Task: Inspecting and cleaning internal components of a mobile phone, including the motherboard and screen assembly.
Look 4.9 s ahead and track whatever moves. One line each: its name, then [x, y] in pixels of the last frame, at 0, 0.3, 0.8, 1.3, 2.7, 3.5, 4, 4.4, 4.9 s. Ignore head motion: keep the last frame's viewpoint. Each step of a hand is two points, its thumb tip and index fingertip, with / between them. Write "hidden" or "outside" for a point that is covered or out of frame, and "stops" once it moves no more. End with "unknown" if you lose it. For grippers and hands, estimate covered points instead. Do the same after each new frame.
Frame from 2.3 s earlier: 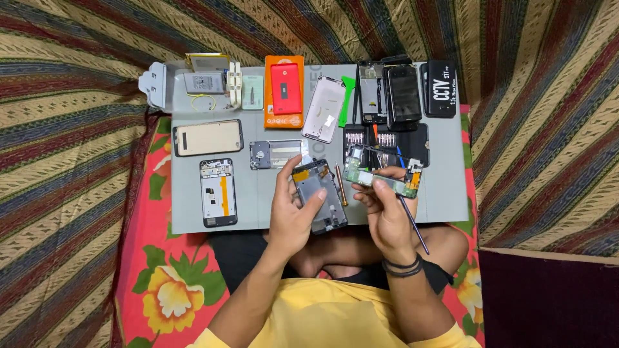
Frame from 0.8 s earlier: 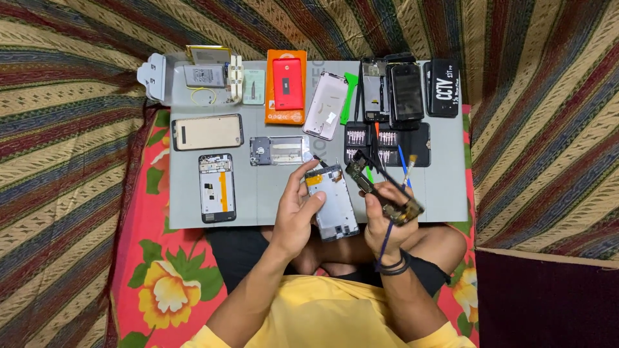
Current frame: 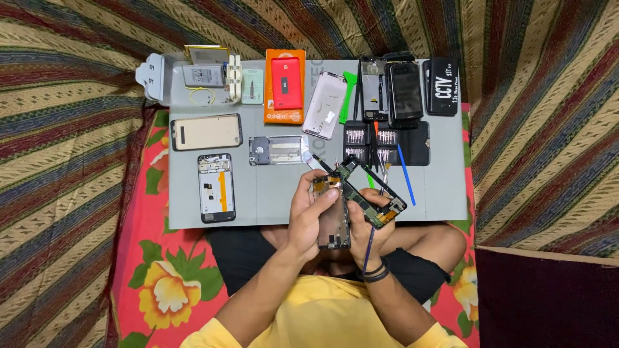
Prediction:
black phone frame with green motherboard: [371, 192] [367, 197] [358, 202] [358, 204] [367, 205] [368, 210] stops
thin dark blue paintbrush: [375, 224] [370, 228] [393, 240] [388, 240] [403, 242] stops
left hand: [332, 193]/[323, 175] [337, 193]/[325, 175] [341, 199]/[323, 176] [346, 206]/[330, 181] [322, 188]/[314, 175] [331, 197]/[328, 169] stops
right hand: [347, 200]/[364, 198] [345, 205]/[356, 202] [370, 216]/[368, 206] [365, 209]/[363, 205] [383, 214]/[381, 210] [384, 223]/[384, 215] [382, 223]/[383, 214] [382, 224]/[385, 215] [381, 228]/[384, 220]

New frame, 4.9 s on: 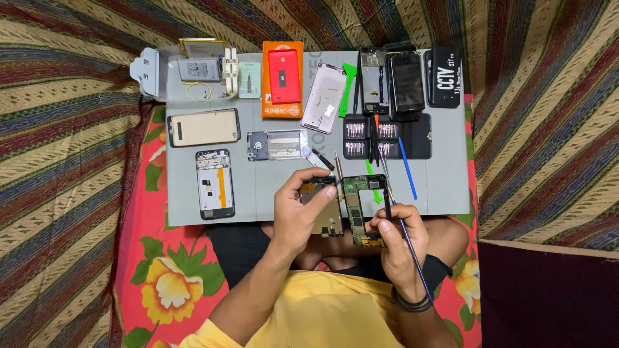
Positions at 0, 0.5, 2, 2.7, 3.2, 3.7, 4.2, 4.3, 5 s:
black phone frame with green motherboard: [367, 210] [362, 211] [356, 204] [362, 203] [365, 203] [359, 206] [357, 205] [357, 205] [352, 202]
thin dark blue paintbrush: [407, 240] [401, 247] [385, 240] [390, 239] [397, 238] [392, 239] [388, 239] [388, 239] [380, 240]
left hand: [333, 194]/[329, 176] [334, 192]/[327, 177] [345, 186]/[336, 171] [340, 181]/[335, 164] [344, 188]/[334, 170] [348, 189]/[334, 172] [346, 189]/[332, 172] [345, 188]/[331, 173] [342, 185]/[331, 171]
right hand: [383, 224]/[385, 216] [374, 228]/[377, 218] [362, 222]/[365, 220] [368, 218]/[372, 217] [372, 215]/[374, 213] [368, 219]/[371, 217] [363, 221]/[366, 218] [364, 220]/[367, 218] [358, 220]/[361, 217]

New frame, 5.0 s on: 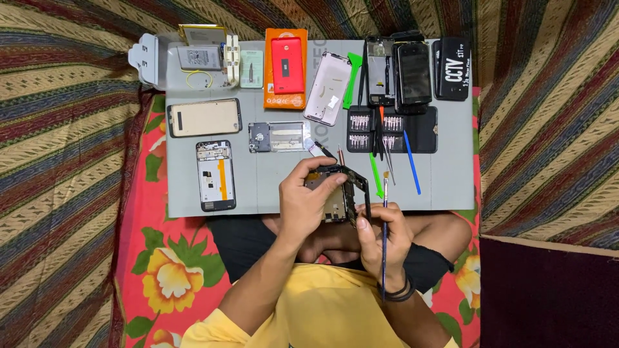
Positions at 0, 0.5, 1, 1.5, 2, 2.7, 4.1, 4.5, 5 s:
phone screen assembly with metal backing: [332, 197] [330, 196] [319, 192] [318, 192] [319, 192] [319, 193] [317, 208] [316, 204] [311, 199]
black phone frame with green motherboard: [356, 197] [351, 194] [340, 189] [339, 189] [342, 190] [342, 192] [347, 176] [341, 170] [335, 163]
thin dark blue paintbrush: [384, 236] [380, 234] [369, 230] [368, 229] [371, 228] [369, 229] [402, 193] [454, 126] [443, 139]
left hand: [346, 180]/[335, 165] [343, 178]/[331, 163] [331, 171]/[318, 157] [330, 169]/[317, 156] [330, 168]/[318, 156] [332, 169]/[319, 155] [331, 178]/[331, 177] [325, 174]/[326, 173] [321, 168]/[320, 166]
right hand: [362, 215]/[364, 213] [357, 213]/[360, 211] [344, 211]/[348, 207] [342, 209]/[346, 207] [345, 208]/[349, 205] [344, 209]/[347, 205] [396, 177]/[405, 158] [448, 137]/[441, 125] [435, 138]/[449, 119]

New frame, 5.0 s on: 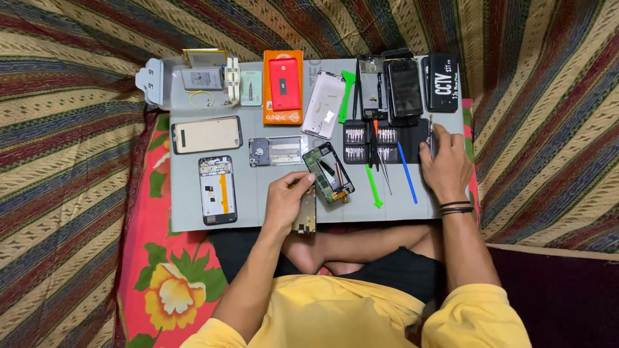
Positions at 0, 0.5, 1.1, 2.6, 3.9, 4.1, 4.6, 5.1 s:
phone screen assembly with metal backing: [306, 208] [310, 205] [262, 220] [288, 218] [287, 206] stops
black phone frame with green motherboard: [328, 173] [328, 168] [306, 197] [291, 191] stops
left hand: [314, 178]/[314, 176] [313, 175]/[313, 173] [244, 207]/[231, 191] [267, 204]/[267, 197] [263, 203]/[268, 191] [264, 202]/[269, 190] [267, 202]/[271, 190] [269, 200]/[271, 190]
right hand: [424, 146]/[436, 128] [353, 188]/[354, 174] [325, 200]/[324, 191] [300, 221]/[291, 216] [301, 212]/[296, 208] stops

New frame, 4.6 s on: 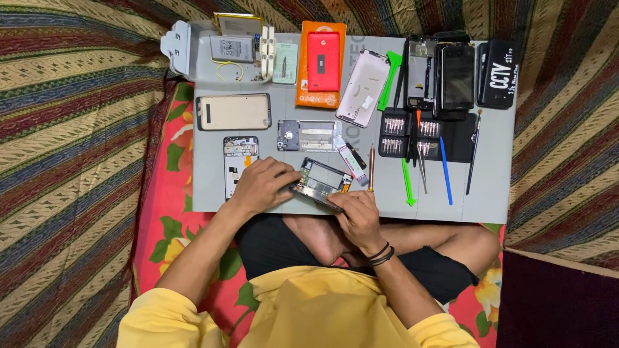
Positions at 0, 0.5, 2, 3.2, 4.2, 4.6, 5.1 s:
left hand: [293, 188]/[298, 176] [296, 187]/[299, 176] [299, 186]/[301, 178] [300, 191]/[303, 176] stops

